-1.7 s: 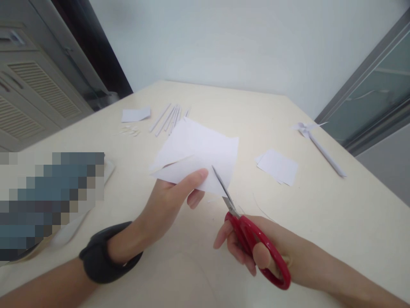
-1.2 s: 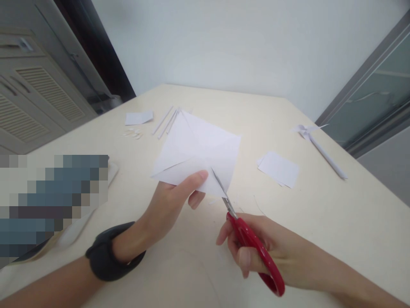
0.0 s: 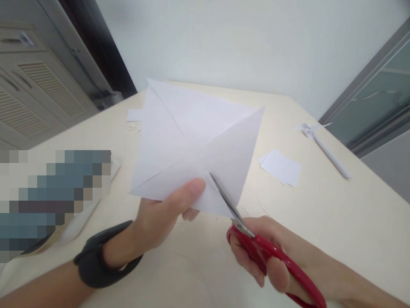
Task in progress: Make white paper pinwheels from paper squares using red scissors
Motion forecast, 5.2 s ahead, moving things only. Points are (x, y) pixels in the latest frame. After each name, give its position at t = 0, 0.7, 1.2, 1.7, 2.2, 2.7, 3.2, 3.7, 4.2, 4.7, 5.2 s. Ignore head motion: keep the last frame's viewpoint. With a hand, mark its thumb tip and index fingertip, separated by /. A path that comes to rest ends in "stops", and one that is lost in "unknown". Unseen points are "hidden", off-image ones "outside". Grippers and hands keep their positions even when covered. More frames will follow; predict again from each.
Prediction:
white paper square with diagonal slits: (195, 149) (214, 166) (218, 165) (220, 162) (216, 163) (215, 164) (214, 165) (215, 164) (210, 158) (201, 153) (223, 177)
red scissors: (253, 242) (261, 230) (258, 226) (256, 226) (255, 226) (253, 225) (253, 223) (252, 221) (250, 222) (256, 204) (258, 201)
left hand: (200, 179)/(183, 215) (218, 189)/(199, 219) (223, 187)/(200, 216) (223, 185)/(201, 216) (224, 186)/(202, 216) (226, 186)/(203, 216) (221, 179)/(201, 212) (221, 178)/(201, 210) (216, 173)/(194, 204) (204, 163)/(190, 181) (221, 187)/(205, 210)
right hand: (251, 280)/(261, 271) (263, 232)/(253, 259) (253, 222)/(253, 256) (249, 224)/(254, 259) (242, 224)/(254, 259) (236, 227)/(262, 260) (232, 222)/(253, 252) (234, 217)/(248, 250) (230, 222)/(247, 249) (252, 213)/(261, 218) (262, 203)/(254, 199)

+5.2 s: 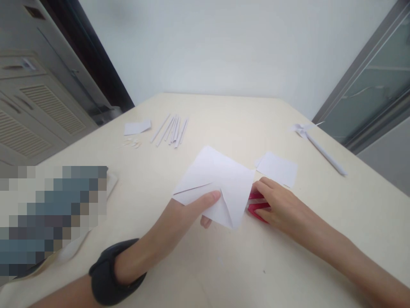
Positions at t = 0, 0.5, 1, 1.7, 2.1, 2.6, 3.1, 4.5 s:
white paper square with diagonal slits: (217, 182) (224, 191) (225, 191) (239, 191) (232, 225) (230, 232) (234, 235) (236, 243)
red scissors: (256, 204) (262, 207) stops
left hand: (216, 193)/(201, 217) (225, 200)/(213, 226) (227, 199)/(213, 224) (233, 199)/(240, 184) (214, 172)/(234, 179) (230, 209)/(237, 204) (230, 209)/(238, 205) (238, 207)/(237, 207)
right hand: (260, 206)/(252, 202) (261, 209)/(257, 208) (258, 190)/(257, 200) (262, 176)/(263, 186) (248, 196)/(248, 206) (243, 206)/(241, 211) (246, 203)/(249, 210) (245, 201)/(245, 204)

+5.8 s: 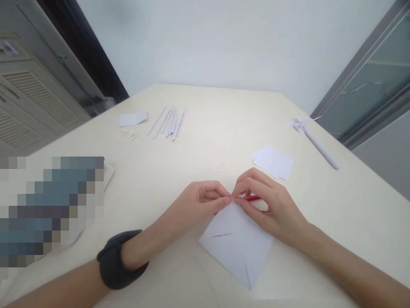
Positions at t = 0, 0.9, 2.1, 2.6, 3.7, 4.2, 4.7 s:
white paper square with diagonal slits: (237, 239) (231, 237) (225, 228) (227, 229) (228, 238) (227, 239) (226, 241)
left hand: (233, 198)/(231, 205) (232, 195)/(231, 203) (230, 191)/(227, 195) (230, 194)/(227, 198) (232, 199)/(231, 207) (232, 202)/(228, 210) (232, 204)/(231, 211)
right hand: (241, 200)/(236, 202) (245, 199)/(232, 201) (250, 195)/(231, 195) (245, 194)/(231, 194) (237, 201)/(239, 204) (235, 202)/(239, 207) (236, 207)/(242, 210)

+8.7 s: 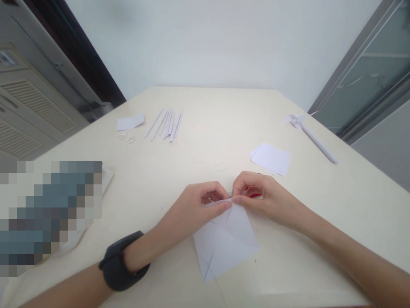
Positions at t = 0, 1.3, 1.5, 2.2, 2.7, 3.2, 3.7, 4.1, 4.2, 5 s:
white paper square with diagonal slits: (225, 236) (226, 236) (225, 235) (225, 238) (228, 239) (227, 244) (225, 249) (225, 251) (228, 253) (226, 247)
left hand: (230, 202)/(230, 208) (232, 202)/(229, 208) (232, 201)/(229, 207) (231, 203)/(230, 210) (233, 205)/(231, 215) (233, 202)/(227, 213) (233, 203)/(225, 215) (233, 206)/(229, 216) (233, 205)/(231, 212) (233, 204)/(233, 207)

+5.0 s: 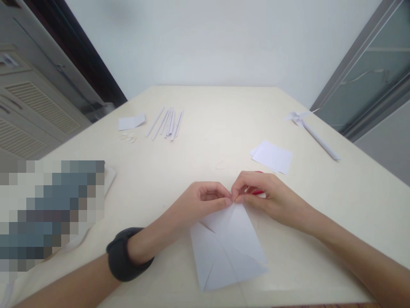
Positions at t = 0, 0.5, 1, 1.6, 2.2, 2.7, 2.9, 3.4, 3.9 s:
white paper square with diagonal slits: (227, 244) (228, 245) (228, 245) (229, 241) (233, 238) (231, 240) (232, 241) (235, 240) (235, 244)

